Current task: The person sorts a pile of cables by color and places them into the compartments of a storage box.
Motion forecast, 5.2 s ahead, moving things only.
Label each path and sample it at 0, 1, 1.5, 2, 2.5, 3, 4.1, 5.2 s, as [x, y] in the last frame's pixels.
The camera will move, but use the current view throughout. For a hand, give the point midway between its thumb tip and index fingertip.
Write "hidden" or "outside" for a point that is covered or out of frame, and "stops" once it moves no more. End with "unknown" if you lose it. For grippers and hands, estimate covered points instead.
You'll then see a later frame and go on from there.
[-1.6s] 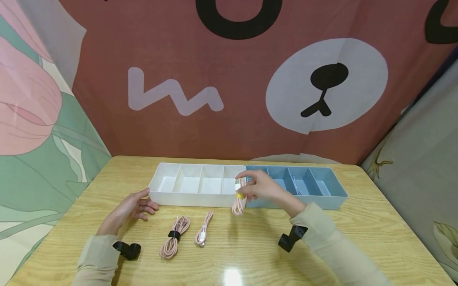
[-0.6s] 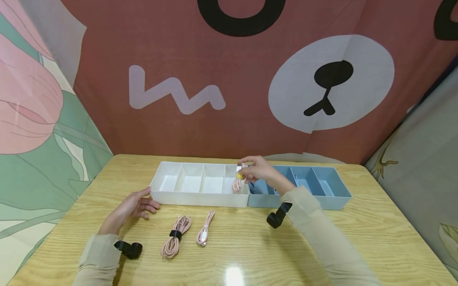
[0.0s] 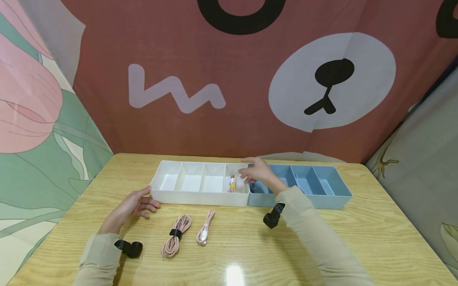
right hand: [241, 165] [236, 176] [229, 187] [222, 196] [215, 205] [212, 214] [210, 218] [216, 216]

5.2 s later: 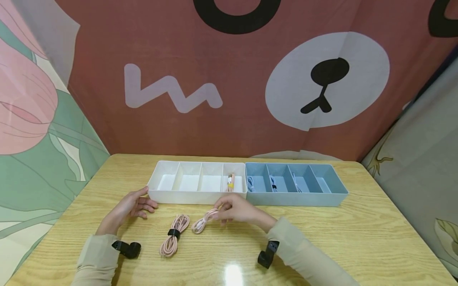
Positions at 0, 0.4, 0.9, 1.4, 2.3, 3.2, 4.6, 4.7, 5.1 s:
small pink cable with white tie: [205, 221] [206, 219] [207, 210] [208, 200] [212, 176] [214, 182] stops
right hand: [215, 216] [216, 215] [217, 209] [220, 200] [222, 177] [220, 175] [203, 191] [201, 193] [195, 201]

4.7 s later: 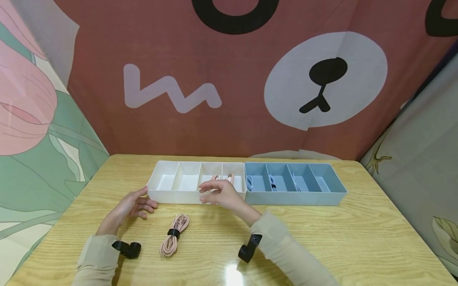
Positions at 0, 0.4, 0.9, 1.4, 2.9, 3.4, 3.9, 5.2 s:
pink cable with black strap: [173, 234] [173, 234] [173, 234] [173, 234] [177, 237] [179, 237] [179, 231] [176, 207]
right hand: [201, 193] [195, 201] [188, 214] [182, 219] [186, 231] [191, 236] [193, 230] [191, 211]

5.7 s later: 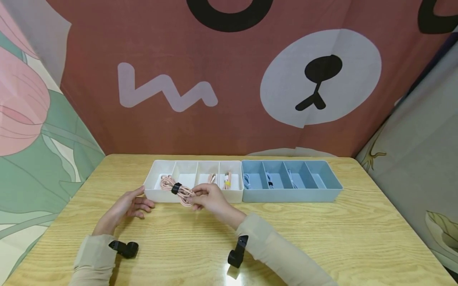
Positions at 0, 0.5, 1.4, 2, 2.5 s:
pink cable with black strap: [177, 189] [181, 177] [184, 176] [186, 181] [186, 181]
left hand: [151, 194] [151, 194] [151, 194] [151, 193] [138, 188]
right hand: [189, 197] [191, 186] [193, 174] [195, 178] [205, 187]

